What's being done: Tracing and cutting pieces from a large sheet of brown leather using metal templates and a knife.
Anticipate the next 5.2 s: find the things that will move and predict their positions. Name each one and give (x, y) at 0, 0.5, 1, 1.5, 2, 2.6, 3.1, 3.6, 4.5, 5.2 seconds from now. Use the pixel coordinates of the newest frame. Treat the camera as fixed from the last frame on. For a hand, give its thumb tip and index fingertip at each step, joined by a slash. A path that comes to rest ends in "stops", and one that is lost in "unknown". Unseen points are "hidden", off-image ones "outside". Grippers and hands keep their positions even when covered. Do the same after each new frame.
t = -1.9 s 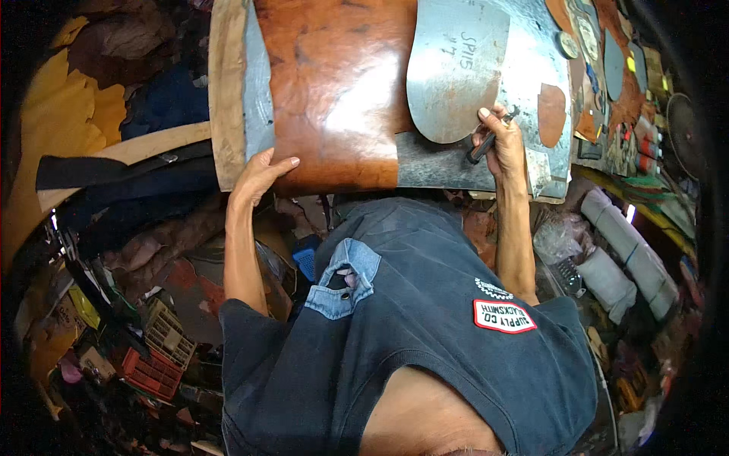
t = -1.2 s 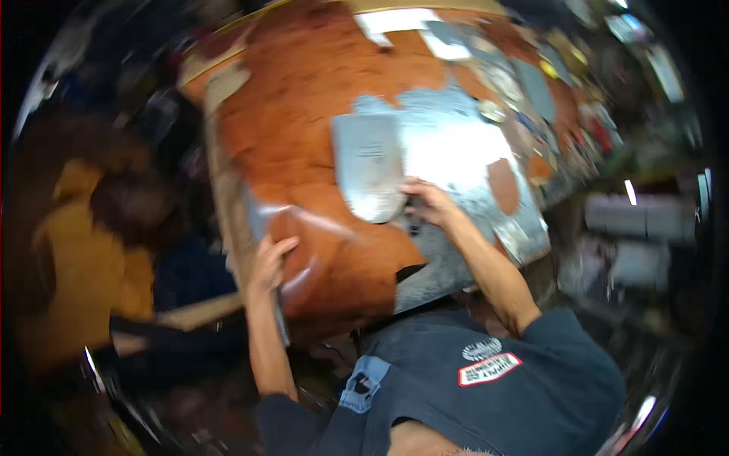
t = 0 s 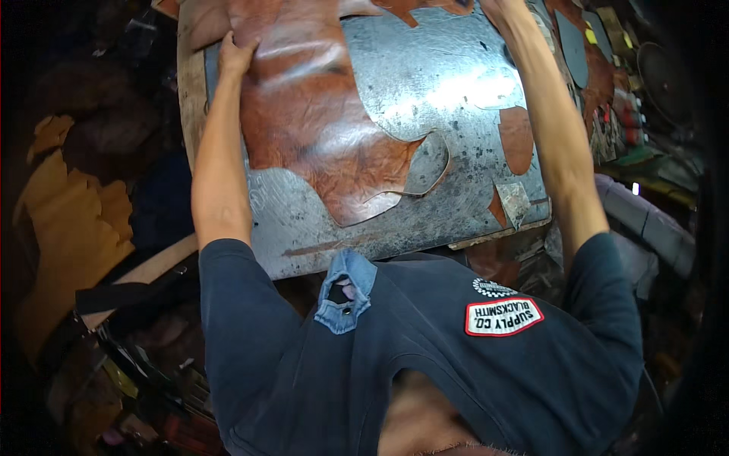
large brown leather sheet: (298, 74) (297, 125) (287, 155) (267, 113) stops
rounded metal template marked SP115: (335, 8) (408, 110) (476, 124) (399, 138) (334, 168) (332, 168) (335, 165) (334, 159) (230, 126) (344, 153)
black-handled knife: (394, 56) (452, 178) (508, 195) (456, 200) hidden hidden hidden hidden (423, 195) (408, 164)
left hand: (245, 58)/(217, 54) (249, 159)/(239, 151) (408, 209)/(394, 173) (391, 235)/(386, 217) (300, 180)/(275, 155) (302, 175)/(278, 147) (303, 169)/(277, 140) (299, 169)/(273, 142) (228, 190)/(231, 182) (352, 232)/(337, 215)
right hand: outside (446, 151)/(446, 138) (503, 167)/(506, 154) (444, 174)/(443, 158) (381, 184)/(380, 161) (384, 213)/(387, 179) (386, 221)/(395, 188) (375, 229)/(389, 188) (403, 200)/(398, 190) (392, 169)/(388, 143)

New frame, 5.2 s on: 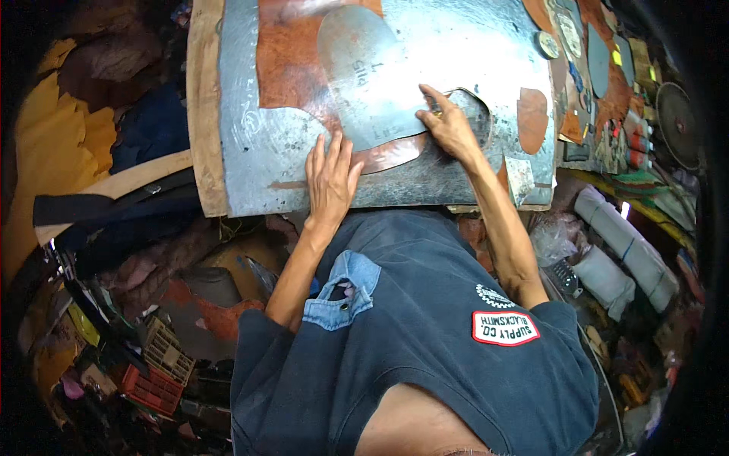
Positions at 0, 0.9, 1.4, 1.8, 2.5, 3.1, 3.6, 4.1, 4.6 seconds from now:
rounded metal template marked SP115: (374, 82) (412, 93) (429, 72) (375, 87) (363, 86) (358, 90) stops
black-handled knife: (439, 114) (484, 160) (502, 145) (473, 140) (427, 135) (423, 145) (411, 84) (430, 131) (425, 152)
left hand: (359, 165)/(349, 142) (357, 150)/(337, 119) (341, 125)/(311, 84) (321, 118)/(305, 89) (346, 171)/(344, 147) (341, 169)/(343, 152) (342, 171)/(343, 154) (335, 148)/(326, 104) (341, 153)/(333, 104)
right hand: (420, 113)/(422, 87) (477, 124)/(475, 125) (502, 113)/(504, 112) (398, 171)/(399, 160) (425, 141)/(431, 136) (418, 146)/(426, 129) (415, 88)/(421, 82) (436, 138)/(439, 124) (422, 157)/(430, 134)

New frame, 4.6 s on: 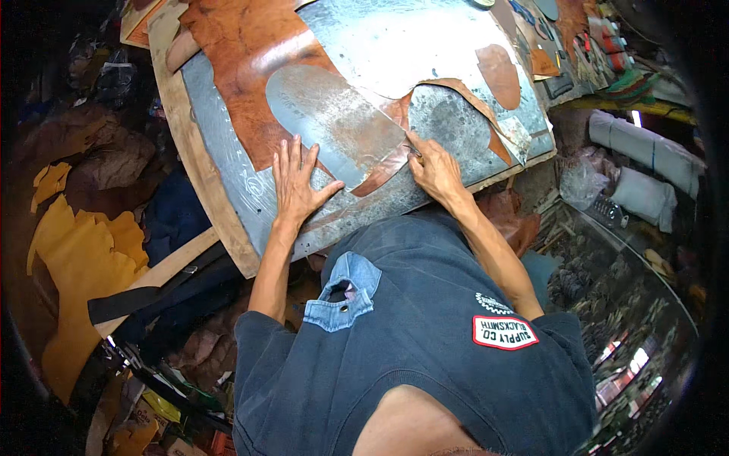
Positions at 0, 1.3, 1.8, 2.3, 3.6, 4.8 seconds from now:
rounded metal template marked SP115: (333, 123) (446, 142) (467, 127) (319, 111) (335, 125) (330, 121)
black-handled knife: (415, 152) (507, 210) (593, 122) hidden (410, 190) hidden
left hand: (342, 184)/(316, 144) (287, 76)/(267, 54) (411, 180)/(401, 141) (338, 178)/(339, 170) (320, 140)/(287, 114) (296, 136)/(267, 110)
right hand: (414, 157)/(412, 133) (509, 177)/(509, 172) (565, 101)/(561, 89) (331, 95)/(319, 74) (391, 169)/(394, 175) (390, 178)/(395, 141)

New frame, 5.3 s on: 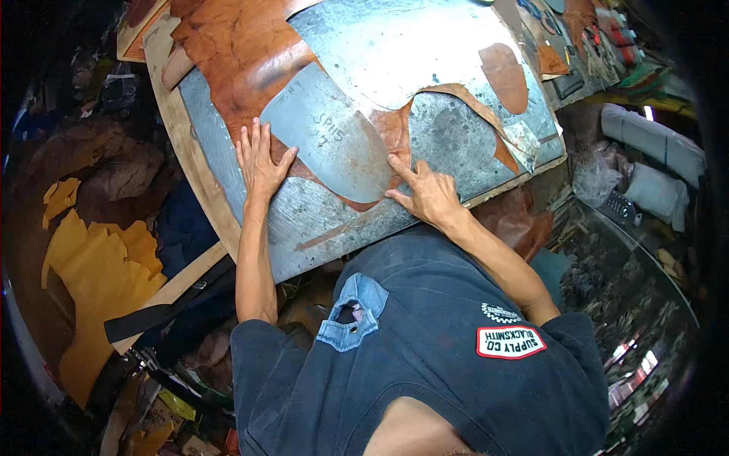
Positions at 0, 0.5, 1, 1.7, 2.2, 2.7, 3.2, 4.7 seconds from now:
black-handled knife: hidden hidden hidden hidden (441, 192) (314, 152) (268, 123) (277, 123)
left hand: (295, 150)/(266, 123) (295, 147)/(264, 121) (293, 154)/(265, 126) (294, 155)/(266, 127) (296, 144)/(273, 122) (320, 90)/(321, 81) (312, 87)/(308, 77) (329, 89)/(321, 80)
right hand: (390, 195)/(391, 157) (393, 188)/(391, 149) (391, 191)/(389, 151) (392, 189)/(388, 148) (420, 177)/(415, 165) (320, 162)/(309, 143) (275, 132)/(271, 122) (284, 129)/(281, 120)

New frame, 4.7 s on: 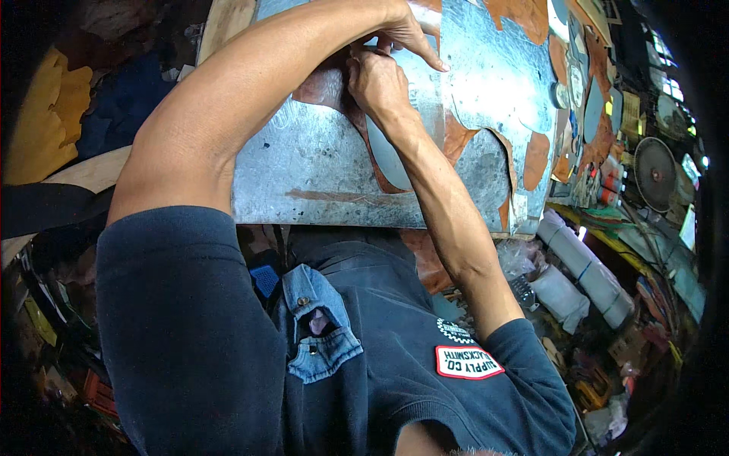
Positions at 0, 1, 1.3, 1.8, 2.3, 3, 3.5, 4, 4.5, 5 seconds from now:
black-handled knife: (350, 54) (364, 94) (370, 129) (385, 176) (395, 191) (411, 193) (421, 187) (433, 171) (434, 160) (429, 53)
left hand: (407, 64)/(394, 49) (396, 63)/(381, 50) (367, 96)/(378, 69) (367, 100)/(382, 71) (384, 144)/(397, 74) (378, 149)/(392, 75) (379, 151)/(391, 77) (379, 152)/(390, 78) (379, 151)/(392, 79) (385, 155)/(396, 86)
right hand: (354, 64)/(353, 54) (364, 103)/(365, 92) (374, 138)/(375, 124) (386, 182)/(388, 167) (395, 196)/(393, 181) (423, 202)/(415, 188) (441, 188)/(426, 181) (454, 171)/(432, 166) (454, 154)/(431, 153) (433, 59)/(421, 51)

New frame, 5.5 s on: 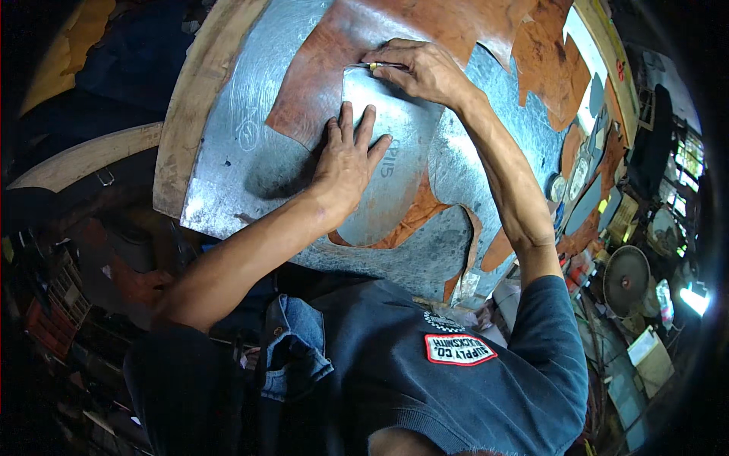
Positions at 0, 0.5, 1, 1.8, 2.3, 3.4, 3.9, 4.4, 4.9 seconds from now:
black-handled knife: (382, 66) (373, 66) (390, 71) (458, 110) (452, 147) (453, 142) (447, 176) (442, 187) (442, 188)
left hand: (351, 199)/(385, 134) (352, 197)/(386, 133) (351, 201)/(384, 134) (341, 204)/(377, 134) (335, 187)/(379, 122) (352, 191)/(385, 117) stops
right hand: (378, 72)/(369, 59) (375, 70)/(365, 58) (392, 74)/(381, 63) (463, 116)/(460, 105) (457, 128)/(458, 114) (450, 129)/(457, 115) (441, 177)/(455, 163) (432, 192)/(449, 178) (433, 191)/(449, 178)

